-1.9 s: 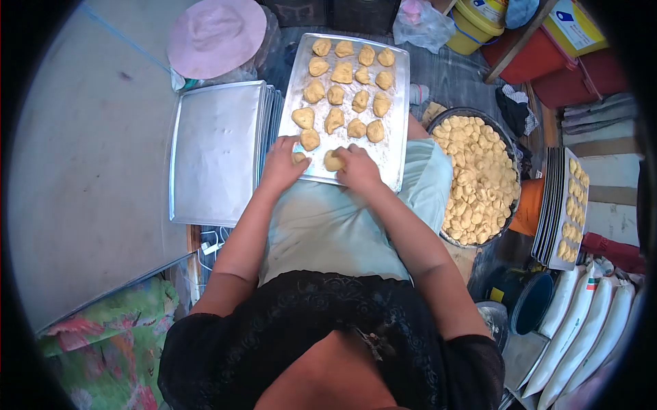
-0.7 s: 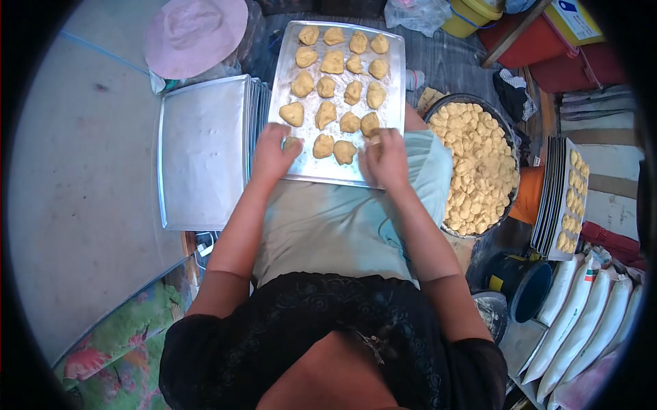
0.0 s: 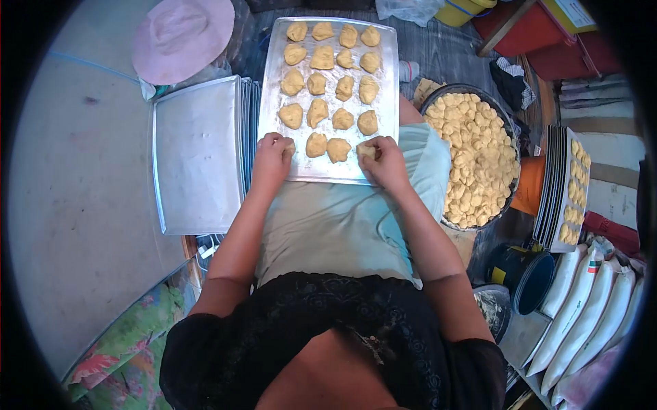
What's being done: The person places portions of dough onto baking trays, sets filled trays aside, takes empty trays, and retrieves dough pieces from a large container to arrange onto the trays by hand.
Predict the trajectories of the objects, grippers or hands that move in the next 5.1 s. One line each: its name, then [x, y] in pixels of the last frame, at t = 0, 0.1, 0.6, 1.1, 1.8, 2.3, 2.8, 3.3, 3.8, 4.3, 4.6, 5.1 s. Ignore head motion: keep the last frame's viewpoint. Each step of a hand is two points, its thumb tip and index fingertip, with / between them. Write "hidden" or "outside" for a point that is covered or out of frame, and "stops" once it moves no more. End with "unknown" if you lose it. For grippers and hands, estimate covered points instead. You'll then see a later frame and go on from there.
metal baking tray: [197, 156] [197, 156] [197, 156] [197, 156] [197, 156] [202, 164] [201, 181] [230, 140] [331, 103] [327, 100] [319, 96] [339, 92]
left hand: [293, 151]/[289, 139] [289, 148]/[286, 141] [317, 159]/[316, 144] [333, 166]/[335, 150] [246, 210]/[232, 194] [221, 226]/[223, 229] [219, 241]/[219, 243] [175, 240]/[198, 219] [248, 166]/[258, 165] [257, 170]/[250, 152] [253, 172]/[240, 148] [425, 108]/[428, 87]
right hand: [362, 159]/[368, 145] [358, 156]/[363, 140] [339, 164]/[343, 142] [356, 161]/[359, 144] [276, 180]/[268, 167] [253, 210]/[243, 198] [234, 197]/[241, 173] [270, 151]/[262, 127] [390, 129]/[394, 106] [398, 80]/[441, 46] [314, 87]/[329, 60] [483, 147]/[493, 157]

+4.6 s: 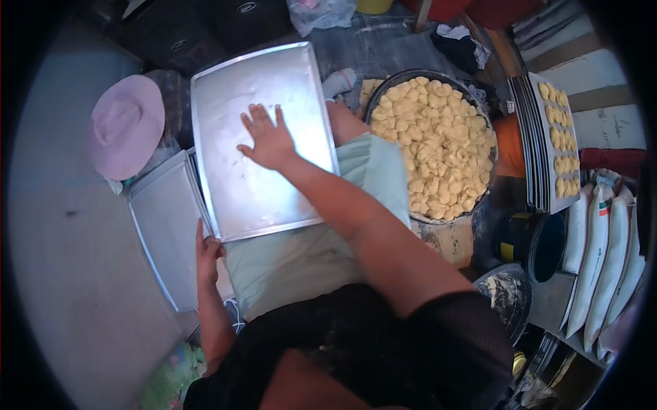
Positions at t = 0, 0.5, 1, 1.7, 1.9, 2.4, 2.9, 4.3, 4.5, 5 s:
metal baking tray: [263, 141] [270, 138] [262, 126] stops
bunch of dough pieces: hidden hidden [429, 153] [436, 157] [435, 149] [429, 149] [447, 98] [258, 159] stops
left hand: [218, 241]/[202, 221] [340, 132]/[339, 106] [415, 158]/[445, 130] [419, 163]/[438, 139] [426, 163]/[432, 136] [414, 152]/[425, 138] [443, 103]/[446, 78] [216, 89]/[213, 81] [218, 86]/[215, 79] [239, 78]/[238, 71]
right hand: [239, 147]/[246, 113] [444, 130]/[461, 134] [428, 169]/[444, 138] [432, 174]/[451, 148] [432, 162]/[450, 140] [435, 160]/[442, 140] [453, 107]/[465, 84] [232, 80]/[249, 71] [232, 73]/[244, 63] [249, 92]/[257, 78]

